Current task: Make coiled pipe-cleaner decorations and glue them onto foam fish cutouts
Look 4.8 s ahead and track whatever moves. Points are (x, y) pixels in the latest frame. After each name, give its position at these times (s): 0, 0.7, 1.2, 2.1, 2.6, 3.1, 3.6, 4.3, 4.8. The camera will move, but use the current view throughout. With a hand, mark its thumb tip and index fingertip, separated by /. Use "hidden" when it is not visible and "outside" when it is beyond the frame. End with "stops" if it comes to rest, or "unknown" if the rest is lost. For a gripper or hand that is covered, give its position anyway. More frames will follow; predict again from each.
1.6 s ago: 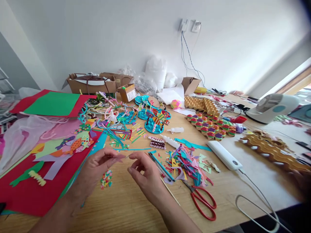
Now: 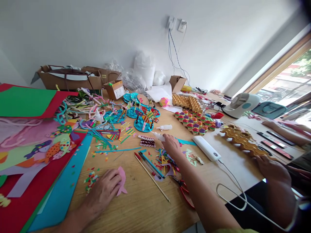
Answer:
pink foam fish cutout: (121, 180) (121, 180) (121, 180) (121, 180) (121, 180) (121, 180) (119, 168) stops
white glue bottle with label: (160, 137) (131, 170) (143, 157) (130, 164) (127, 158) (128, 152) (130, 152) (125, 155) (125, 154)
left hand: (119, 183)/(125, 183) (127, 171)/(128, 161) (125, 169)/(130, 165) (118, 185)/(123, 183) (117, 179)/(121, 178) (121, 186)/(123, 180) (119, 175)/(121, 176) stops
right hand: (164, 142)/(162, 139) (136, 174)/(135, 168) (138, 161)/(141, 153) (125, 171)/(129, 167) (122, 165)/(127, 162) (122, 158)/(128, 156) (123, 158)/(128, 156) (120, 160)/(124, 158) (121, 158)/(124, 158)

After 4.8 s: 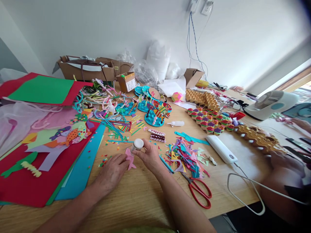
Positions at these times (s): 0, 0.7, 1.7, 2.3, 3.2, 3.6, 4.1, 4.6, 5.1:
right hand: (132, 149)/(136, 149) (132, 148)/(135, 151) (132, 151)/(135, 147) (129, 151)/(133, 148) (133, 149)/(136, 145) (135, 147)/(139, 143) (132, 149)/(136, 145) (131, 151)/(134, 147) (130, 152)/(134, 148)

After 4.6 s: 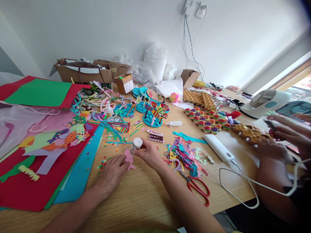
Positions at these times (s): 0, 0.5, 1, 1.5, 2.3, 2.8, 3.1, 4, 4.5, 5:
right hand: (130, 152)/(132, 148) (129, 153)/(132, 149) (128, 154)/(131, 149) (131, 154)/(134, 149) (135, 149)/(138, 145) (132, 151)/(136, 146) (132, 152)/(135, 147) (130, 151)/(134, 146) (130, 152)/(132, 146) (137, 145)/(139, 140)

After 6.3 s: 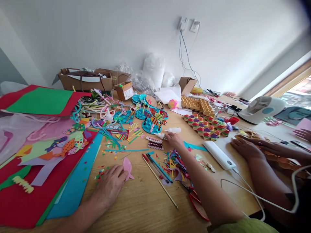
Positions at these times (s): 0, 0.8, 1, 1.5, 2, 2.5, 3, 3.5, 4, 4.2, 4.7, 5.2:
dark maroon coiled pipe cleaner: (155, 143) (155, 143) (156, 143) (136, 164) (138, 166) (135, 167) (132, 164) (131, 166) (132, 164) (132, 165) (131, 165) hidden
left hand: (123, 177)/(128, 178) (119, 177)/(126, 177) (118, 174)/(125, 171) (129, 165)/(132, 160) (129, 164)/(130, 165) (130, 166)/(132, 165) (123, 164)/(129, 161) (120, 168)/(131, 163) (123, 169)/(132, 164) (123, 169)/(131, 165) stops
right hand: (166, 135)/(167, 136) (161, 144)/(157, 145) (163, 142)/(159, 142) (143, 161)/(140, 162) (137, 167)/(134, 164) (133, 166)/(131, 166) (134, 162)/(131, 163) (133, 163)/(129, 164) (133, 163)/(130, 164) (133, 163)/(130, 164) (131, 166)/(129, 165) (132, 170)/(131, 170)

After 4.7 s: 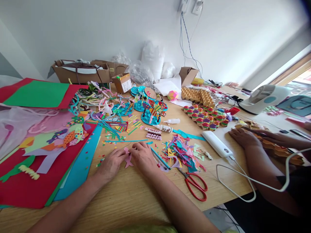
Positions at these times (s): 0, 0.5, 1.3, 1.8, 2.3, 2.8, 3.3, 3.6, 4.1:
left hand: (125, 158)/(131, 156) (123, 158)/(131, 156) (122, 158)/(130, 155) (121, 160)/(129, 159) (123, 148)/(127, 147) (124, 145)/(128, 146) (123, 152)/(126, 147) (125, 150)/(126, 145) (131, 151)/(130, 146)
right hand: (130, 155)/(128, 154) (131, 158)/(131, 159) (132, 158)/(131, 158) (132, 158)/(132, 159) (132, 159)/(132, 159) (133, 158)/(130, 156) (134, 154)/(132, 154) stops

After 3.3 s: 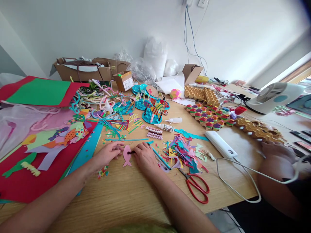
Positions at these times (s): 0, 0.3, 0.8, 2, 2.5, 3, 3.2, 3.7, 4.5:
pink foam fish cutout: (127, 155) (128, 156) (125, 155) (53, 157) (68, 154) (65, 156) (67, 156) stops
dark maroon coiled pipe cleaner: (131, 153) (131, 154) (130, 152) (71, 161) (76, 164) (73, 164) (74, 164) (74, 164) (70, 165)
left hand: (123, 151)/(126, 146) (124, 149)/(125, 144) (130, 150)/(130, 145) (62, 154)/(71, 144) (63, 155)/(79, 144) (65, 154)/(68, 158) (67, 156)/(70, 159) (55, 164)/(68, 160) (54, 164)/(73, 154)
right hand: (134, 153)/(132, 153) (135, 153)/(134, 154) (133, 152)/(131, 153) (135, 153)/(134, 151) (136, 153)/(134, 151) (135, 153)/(133, 153) (135, 154)/(133, 153) (91, 173)/(88, 175) (73, 169)/(73, 165)

